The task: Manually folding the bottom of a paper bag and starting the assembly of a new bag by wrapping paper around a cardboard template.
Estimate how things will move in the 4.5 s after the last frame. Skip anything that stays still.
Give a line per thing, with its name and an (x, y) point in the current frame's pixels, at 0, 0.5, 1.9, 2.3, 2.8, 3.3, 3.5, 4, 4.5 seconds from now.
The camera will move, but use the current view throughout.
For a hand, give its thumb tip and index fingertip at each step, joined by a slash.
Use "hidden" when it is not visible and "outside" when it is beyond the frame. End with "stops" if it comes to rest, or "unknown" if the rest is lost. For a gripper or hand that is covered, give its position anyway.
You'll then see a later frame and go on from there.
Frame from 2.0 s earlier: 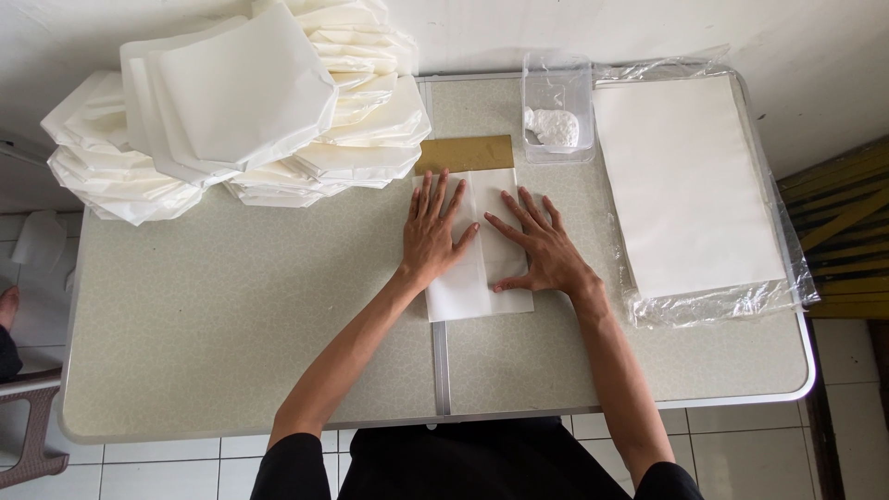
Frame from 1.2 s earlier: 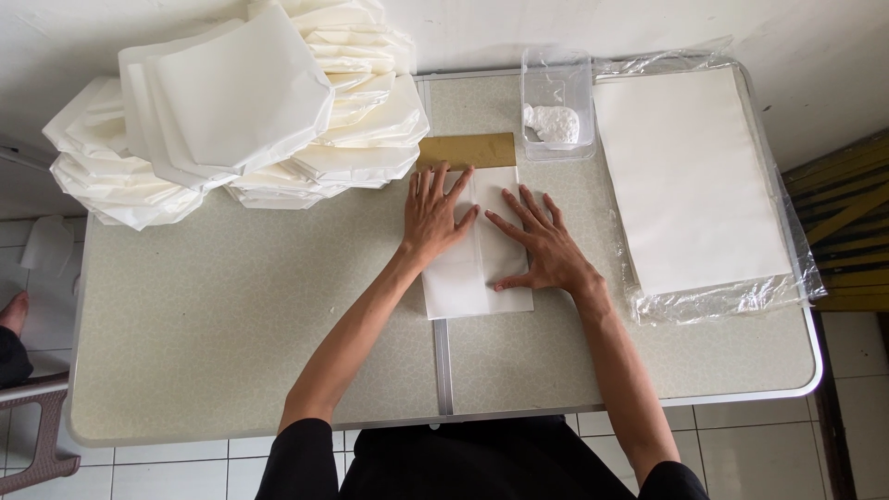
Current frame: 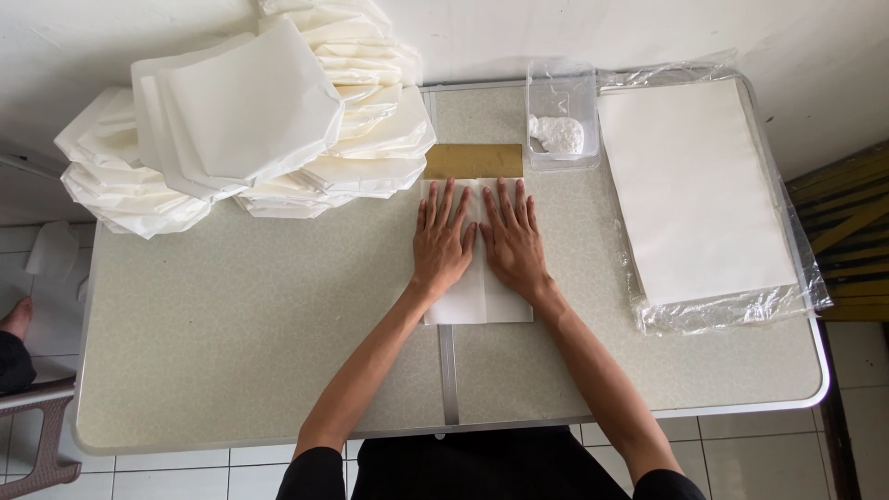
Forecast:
left hand: (474, 227)/(469, 190) (475, 227)/(470, 191) (476, 231)/(475, 195) (472, 207)/(478, 182) (470, 241)/(472, 209) (478, 269)/(476, 230) (476, 261)/(477, 229) (483, 191)/(470, 174) (479, 180)/(461, 179)
right hand: (481, 224)/(482, 190) (482, 224)/(483, 190) (481, 221)/(482, 188) (479, 217)/(483, 190) (486, 246)/(479, 212) (482, 255)/(478, 224) (483, 256)/(481, 222) (477, 218)/(497, 172) (471, 283)/(499, 203)

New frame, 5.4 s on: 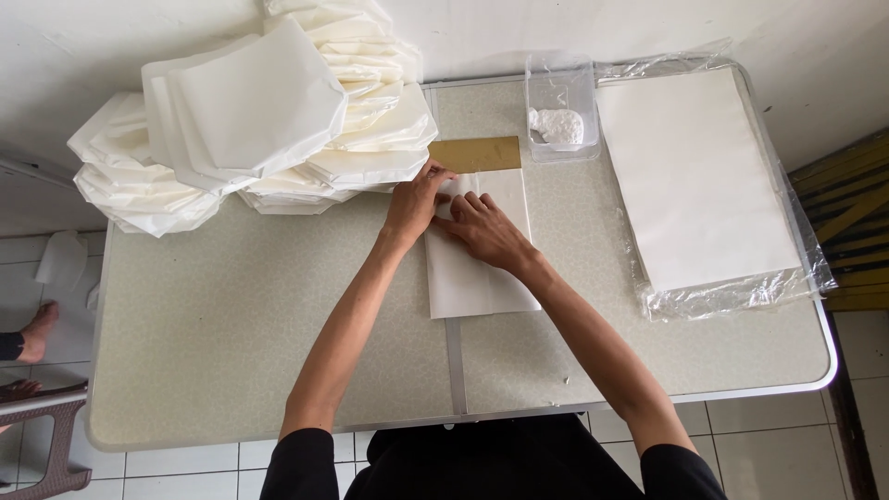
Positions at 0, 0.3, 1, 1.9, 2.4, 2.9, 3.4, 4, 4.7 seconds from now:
left hand: (444, 196)/(456, 179) (446, 196)/(453, 179) (456, 227)/(460, 210) (470, 322)/(444, 266) (475, 320)/(453, 264) (490, 299)/(463, 263) (484, 250)/(483, 240) (486, 237)/(491, 236) (491, 251)/(498, 194)
right hand: (443, 233)/(440, 226) (438, 276)/(426, 245) (488, 280)/(471, 239) (512, 306)/(496, 234) (517, 305)/(483, 252) (505, 274)/(484, 221) (503, 260)/(492, 207) (504, 257)/(492, 206) (507, 295)/(509, 211)

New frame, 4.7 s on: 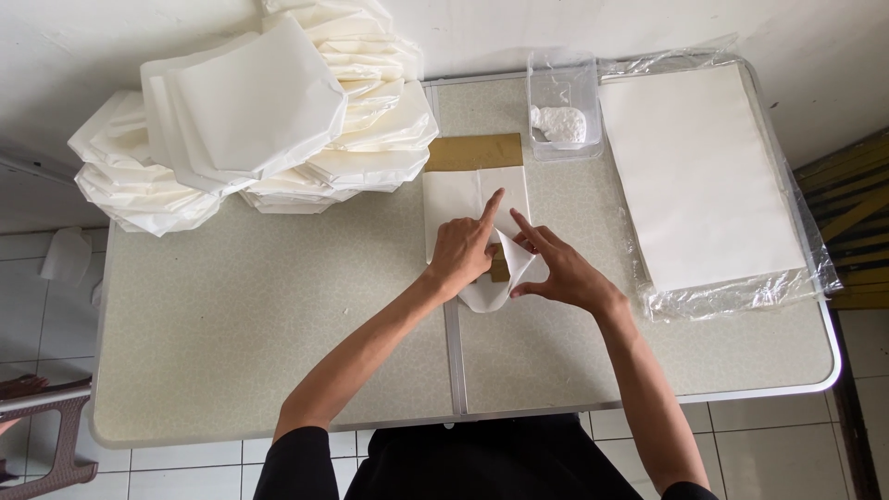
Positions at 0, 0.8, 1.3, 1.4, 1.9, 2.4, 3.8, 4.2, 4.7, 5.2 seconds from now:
left hand: (493, 252)/(500, 194) (500, 238)/(503, 226) (500, 238)/(501, 233) (489, 229)/(490, 218) (421, 268)/(441, 254) (431, 275)/(442, 254) (481, 227)/(462, 167) (490, 216)/(464, 157) (491, 215)/(451, 138) (496, 222)/(467, 143)
right hand: (509, 296)/(512, 211) (523, 273)/(513, 218) (521, 271)/(513, 224) (522, 273)/(514, 224) (523, 270)/(510, 222) (518, 269)/(509, 221) (495, 212)/(519, 170) (490, 204)/(521, 169) (509, 245)/(530, 176) (486, 214)/(526, 158)

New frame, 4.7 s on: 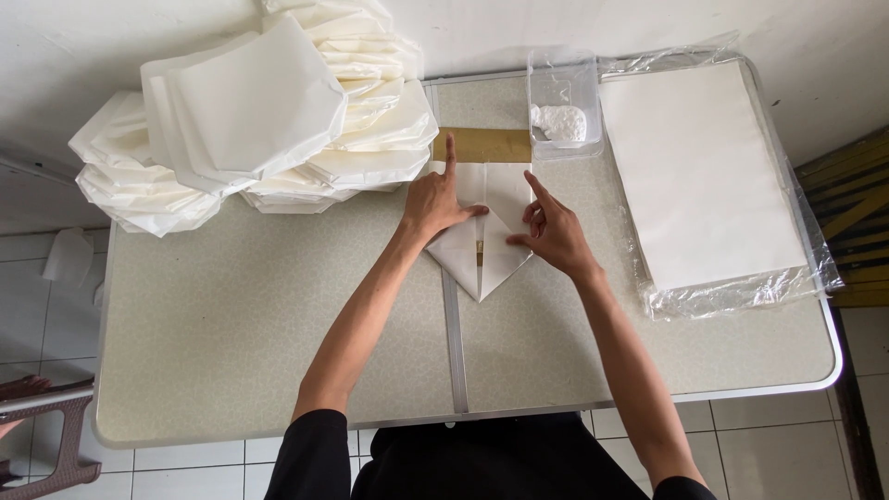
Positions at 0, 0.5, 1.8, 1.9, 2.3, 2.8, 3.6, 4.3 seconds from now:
left hand: (490, 213)/(450, 137) (495, 220)/(466, 142) (499, 212)/(454, 143) (497, 212)/(451, 144) (474, 211)/(450, 150) (487, 174)/(451, 152) (470, 233)/(452, 155) (475, 236)/(451, 162)
right hand: (508, 243)/(529, 174) (485, 213)/(525, 156) (478, 312)/(519, 230) (466, 288)/(514, 214) (439, 241)/(489, 174) (450, 223)/(513, 150) (434, 251)/(490, 176) (475, 311)/(526, 224)

